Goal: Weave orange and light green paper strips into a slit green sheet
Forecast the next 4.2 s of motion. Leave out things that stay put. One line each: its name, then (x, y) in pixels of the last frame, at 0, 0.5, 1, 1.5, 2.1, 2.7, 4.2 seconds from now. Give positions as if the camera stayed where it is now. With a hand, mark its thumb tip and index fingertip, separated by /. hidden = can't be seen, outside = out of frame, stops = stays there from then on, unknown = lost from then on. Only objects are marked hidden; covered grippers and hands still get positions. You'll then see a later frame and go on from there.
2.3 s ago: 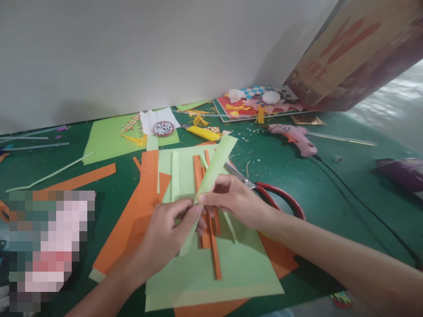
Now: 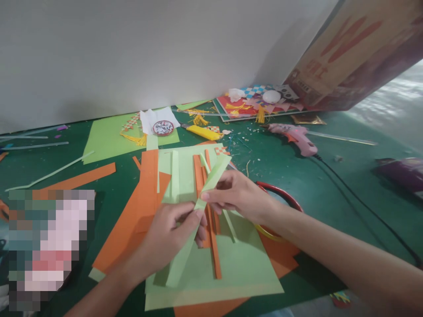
light green paper strip: (196, 214) (192, 221) (186, 234) (184, 240) (180, 247) (177, 251) (206, 251)
left hand: (201, 211)/(202, 233) (201, 209)/(204, 230) (200, 208)/(204, 231) (204, 209)/(208, 227) (201, 211)/(203, 233) (201, 208)/(200, 233) (206, 207)/(212, 231)
right hand: (194, 199)/(213, 203) (194, 202)/(215, 204) (193, 202)/(211, 201) (193, 205)/(212, 208) (193, 199)/(216, 204) (210, 169)/(226, 181) (199, 194)/(205, 197)

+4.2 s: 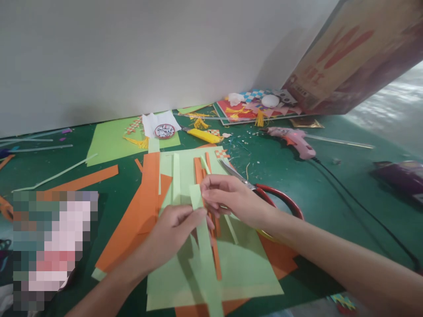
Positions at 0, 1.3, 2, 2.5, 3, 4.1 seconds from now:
light green paper strip: (206, 250) (220, 250) (209, 229) (196, 213) (190, 204) (170, 185)
left hand: (207, 208)/(212, 232) (187, 193)/(184, 210) (188, 190)/(183, 207) (184, 189)/(183, 203) (187, 190)/(186, 206) (191, 192)/(187, 213)
right hand: (199, 195)/(205, 199) (202, 211)/(206, 213) stops

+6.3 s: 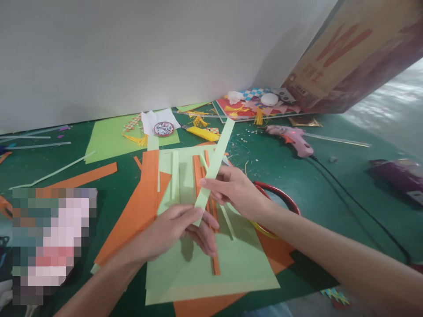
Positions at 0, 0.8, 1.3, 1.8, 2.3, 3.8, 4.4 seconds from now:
light green paper strip: (213, 172) (208, 191) (213, 207) (192, 185) (199, 203) (200, 208) (200, 208)
light green paper strip: (175, 189) (175, 189) (175, 189) (175, 189) (175, 191) (195, 195) (196, 209)
left hand: (207, 206)/(217, 229) (206, 207)/(214, 234) (211, 217)/(215, 248) (195, 192)/(196, 198) (182, 189)/(179, 191) (195, 196)/(191, 205) (201, 204)/(193, 217)
right hand: (196, 180)/(216, 188) (194, 187)/(222, 198) (223, 148)/(241, 159) (229, 137)/(227, 156) (199, 191)/(189, 189) (195, 187)/(210, 193) (199, 182)/(214, 190)

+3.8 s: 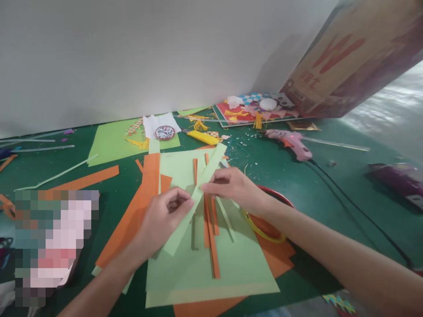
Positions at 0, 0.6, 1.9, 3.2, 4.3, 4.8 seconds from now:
light green paper strip: (200, 210) (200, 210) (200, 210) (190, 192) (178, 197) (180, 196)
light green paper strip: (196, 198) (196, 211) (206, 189) (226, 203) (206, 204) (207, 208)
left hand: (196, 199)/(191, 207) (201, 206)/(194, 219) (202, 205)/(200, 223) (196, 208)/(202, 197) (180, 195)/(180, 185) (196, 208)/(194, 193)
right hand: (196, 190)/(210, 196) (199, 186)/(214, 193) (216, 162)/(230, 173) (230, 153)/(243, 162) (205, 174)/(198, 173) (216, 173)/(204, 172)

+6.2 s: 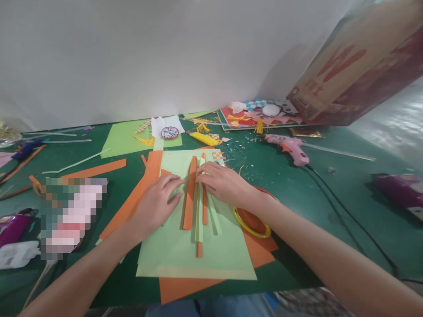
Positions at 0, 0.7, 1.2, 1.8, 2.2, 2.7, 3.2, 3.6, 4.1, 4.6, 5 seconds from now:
light green paper strip: (176, 188) (175, 194) (175, 197) (175, 199) (176, 200) (173, 201) stops
light green paper strip: (200, 199) (211, 202) (212, 203) (216, 205) stops
left hand: (182, 191)/(185, 183) (179, 191)/(190, 190) (178, 188)/(183, 183) (179, 190)/(183, 185) (172, 184)/(180, 180) (157, 177)/(153, 171) (151, 174)/(154, 161) (156, 175)/(159, 164) (161, 179)/(162, 167) (156, 177)/(163, 172) (154, 176)/(161, 169)
right hand: (206, 180)/(198, 183) (209, 174)/(204, 181) (211, 175)/(203, 183) (208, 178)/(202, 183) (208, 178)/(202, 184) (207, 178)/(201, 184) (206, 178)/(201, 184) (207, 178)/(201, 184) (219, 166)/(208, 170) (216, 169)/(206, 172) (215, 169)/(205, 173)

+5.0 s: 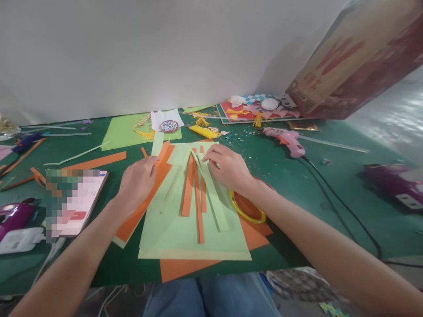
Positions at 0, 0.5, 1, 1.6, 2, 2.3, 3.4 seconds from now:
wide orange paper strip: (156, 172) (155, 171) (156, 172) (156, 170) (159, 164) (188, 165) (190, 162)
left hand: (154, 166)/(160, 160) (153, 166)/(161, 162) (158, 166)/(160, 159) (156, 167)/(161, 166) (153, 161)/(159, 151) (172, 169)/(175, 159) (180, 172)/(179, 175)
right hand: (213, 159)/(203, 163) (210, 161)/(201, 165) (210, 161)/(200, 165) (210, 161)/(200, 165) (211, 158)/(200, 161) (189, 165)/(194, 173) (195, 158)/(204, 168)

